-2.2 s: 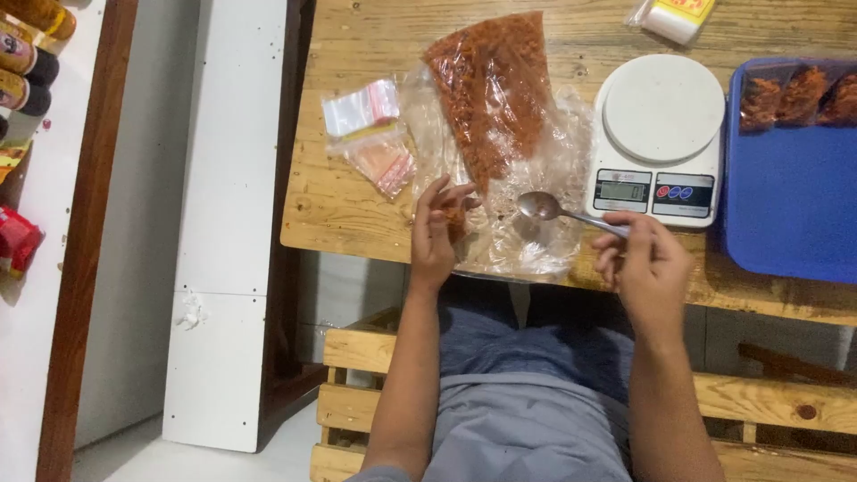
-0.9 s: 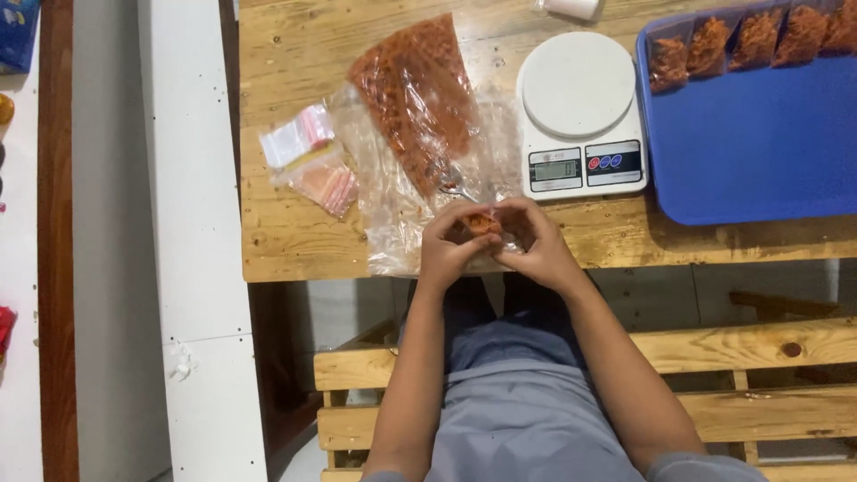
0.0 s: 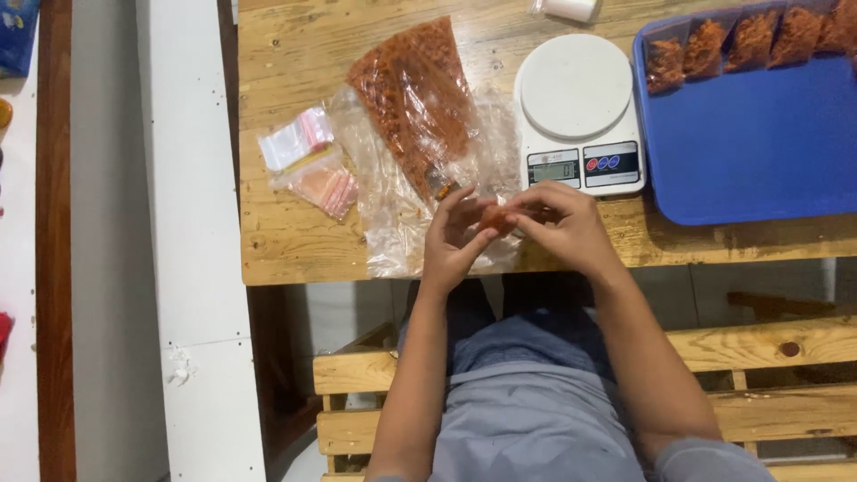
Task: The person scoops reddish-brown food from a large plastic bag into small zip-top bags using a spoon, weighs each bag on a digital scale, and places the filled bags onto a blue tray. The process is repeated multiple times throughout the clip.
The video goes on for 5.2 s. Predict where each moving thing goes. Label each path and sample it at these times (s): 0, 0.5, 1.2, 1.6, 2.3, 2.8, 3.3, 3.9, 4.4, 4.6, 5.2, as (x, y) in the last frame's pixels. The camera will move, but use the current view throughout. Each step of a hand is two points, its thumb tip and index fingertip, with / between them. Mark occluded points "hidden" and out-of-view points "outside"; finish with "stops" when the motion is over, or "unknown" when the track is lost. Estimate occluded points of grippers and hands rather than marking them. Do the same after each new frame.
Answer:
small zip-top bag of food: (497, 220) (572, 97) (575, 102) (573, 99) (551, 157) (461, 182) (461, 182) (550, 156) (579, 95) stops
left hand: (500, 232)/(473, 185) (480, 216)/(482, 198) (488, 222)/(492, 208) (485, 221)/(489, 209) (482, 224)/(486, 214) (486, 245)/(480, 249) (487, 245)/(481, 245) (492, 243)/(492, 240) stops
right hand: (510, 220)/(507, 205) (584, 129)/(577, 117) (541, 227)/(538, 214) (606, 158)/(564, 117) (548, 177)/(542, 151) (466, 193)/(482, 193) (473, 184)/(478, 177) (543, 167)/(543, 155) (612, 152)/(574, 117) (548, 243)/(530, 234) (556, 196)/(568, 174)

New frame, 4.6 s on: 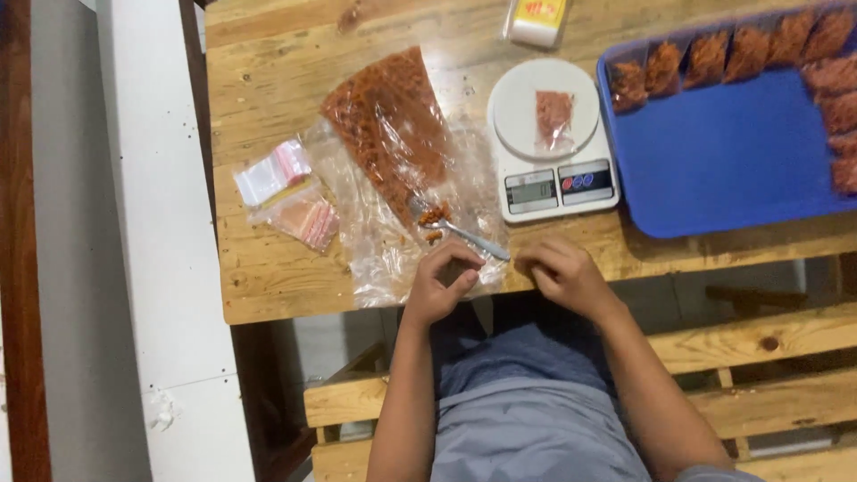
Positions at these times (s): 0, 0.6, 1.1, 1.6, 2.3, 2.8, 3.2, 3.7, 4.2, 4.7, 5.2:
small zip-top bag of food: (553, 119) (553, 119) (584, 155) (670, 244) outside outside outside outside hidden hidden hidden
left hand: (482, 268)/(482, 261) (484, 273)/(484, 264) (432, 265)/(446, 252) (654, 268)/(659, 220) outside/(856, 148) outside (837, 216)/(843, 165) (593, 210)/(601, 184) (480, 250)/(486, 236) (308, 250)/(304, 243) (315, 233)/(319, 223)
right hand: (534, 263)/(516, 255) (538, 218)/(549, 197) (578, 155)/(579, 151) (680, 241)/(681, 229) outside/(847, 164) outside/(850, 179) outside (614, 223)/(606, 203) (496, 238)/(485, 243) (481, 248)/(472, 247) (480, 252)/(470, 251)

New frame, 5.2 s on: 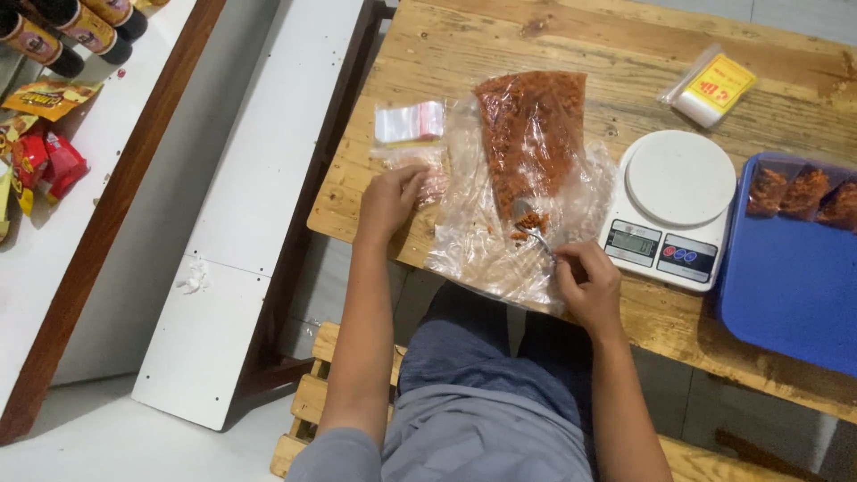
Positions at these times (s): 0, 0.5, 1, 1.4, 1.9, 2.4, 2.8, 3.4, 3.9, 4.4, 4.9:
small clear zip-top bag: hidden (393, 147) (396, 135) (404, 134) (530, 274) (537, 272) (547, 271) (551, 279) (551, 273) (565, 267) (562, 263)
left hand: (426, 177)/(432, 172) (379, 130)/(383, 126) (397, 127)/(385, 121) (403, 136)/(390, 122) (535, 271)/(511, 220) (545, 274)/(532, 239) (540, 258)/(537, 247) (546, 268)/(547, 245) (537, 267)/(544, 255) (441, 196)/(444, 195) (438, 200)/(444, 174)
right hand: (559, 260)/(552, 253) (559, 260)/(554, 254) (558, 259)/(553, 253) (561, 257)/(559, 250) (534, 274)/(545, 268) (541, 280)/(552, 268) (558, 264)/(558, 255) (561, 265)/(557, 262) (556, 272)/(561, 261) (566, 269)/(568, 264) (564, 268)/(567, 261)

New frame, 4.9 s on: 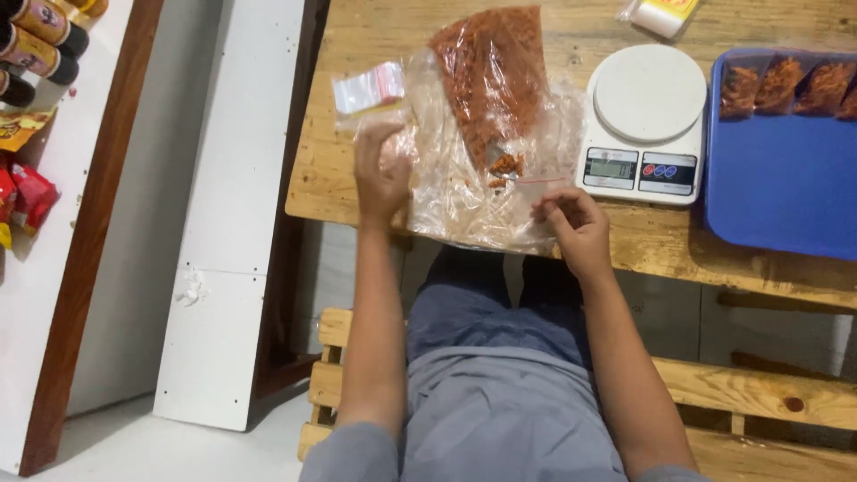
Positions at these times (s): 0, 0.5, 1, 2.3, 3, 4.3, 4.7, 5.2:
small clear zip-top bag: (540, 199) (522, 205) (517, 220) (506, 207) (509, 206) (516, 208) (521, 206) (528, 205)
left hand: (405, 158)/(404, 129) (522, 197)/(507, 165) (525, 211)/(506, 181) (486, 208)/(490, 164) (492, 203)/(484, 180) (502, 200)/(495, 203) (505, 200)/(497, 204) (521, 205)/(512, 196)
right hand: (542, 204)/(544, 197) (529, 212)/(530, 198) (524, 214)/(523, 204) (524, 217)/(524, 198) (511, 237)/(518, 193) (542, 220)/(544, 210) (536, 221)/(542, 214) (537, 221)/(552, 215)

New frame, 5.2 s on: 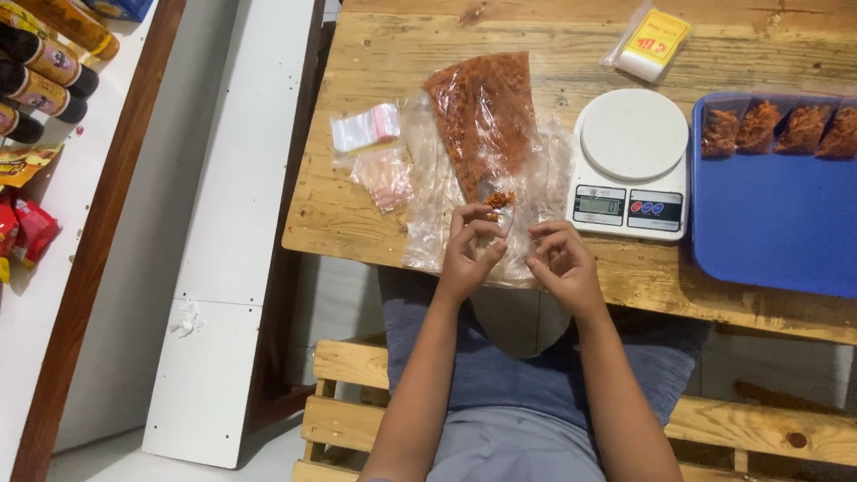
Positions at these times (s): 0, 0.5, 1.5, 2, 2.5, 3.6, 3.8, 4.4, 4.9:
metal spoon: (503, 210) (503, 210) (503, 210) (503, 210) (503, 210) (514, 224) (512, 222) (514, 222) (529, 205)
small clear zip-top bag: (517, 244) (518, 243) (512, 251) (504, 260) (504, 266) (446, 211) (451, 210) (452, 210) (459, 213)
left hand: (509, 244)/(501, 236) (508, 242)/(498, 236) (507, 269)/(503, 259) (505, 258)/(502, 241) (490, 255)/(482, 244) (467, 220)/(448, 194) (471, 214)/(457, 187) (466, 212)/(454, 187) (478, 217)/(463, 188)
right hand: (526, 259)/(541, 254) (527, 252)/(536, 248) (494, 271)/(503, 223) (494, 277)/(496, 240) (493, 283)/(497, 252) (522, 253)/(529, 225) (522, 245)/(530, 222) (530, 252)/(531, 231) (546, 212)/(540, 209)

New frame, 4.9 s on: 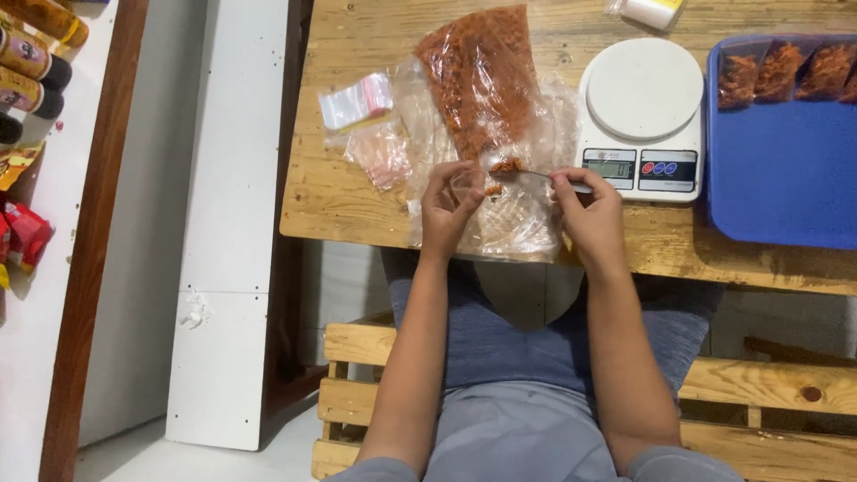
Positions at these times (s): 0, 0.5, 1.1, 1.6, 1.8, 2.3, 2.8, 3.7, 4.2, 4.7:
metal spoon: (538, 174) (575, 179) (545, 182) (499, 189) (496, 185) (581, 169) (518, 160) (546, 169) (574, 175) (524, 181)
small clear zip-top bag: (465, 187) (481, 195) (489, 196) (486, 197) (482, 196) (469, 187) (462, 177) (472, 176) (472, 182) (473, 187)
left hand: (485, 190)/(467, 161) (510, 204)/(490, 169) (519, 212)/(500, 169) (517, 207)/(500, 173) (516, 205)/(496, 169) (494, 194)/(471, 163) (482, 185)/(457, 157) (498, 192)/(472, 159) (503, 195)/(475, 160) (504, 197)/(477, 161)
right hand: (557, 181)/(551, 177) (631, 171)/(615, 176) (566, 165)/(554, 175) (500, 181)/(497, 180) (503, 180)/(497, 179) (624, 159)/(601, 165) (548, 169)/(532, 164) (596, 162)/(569, 166) (639, 164)/(611, 174) (573, 186)/(549, 194)

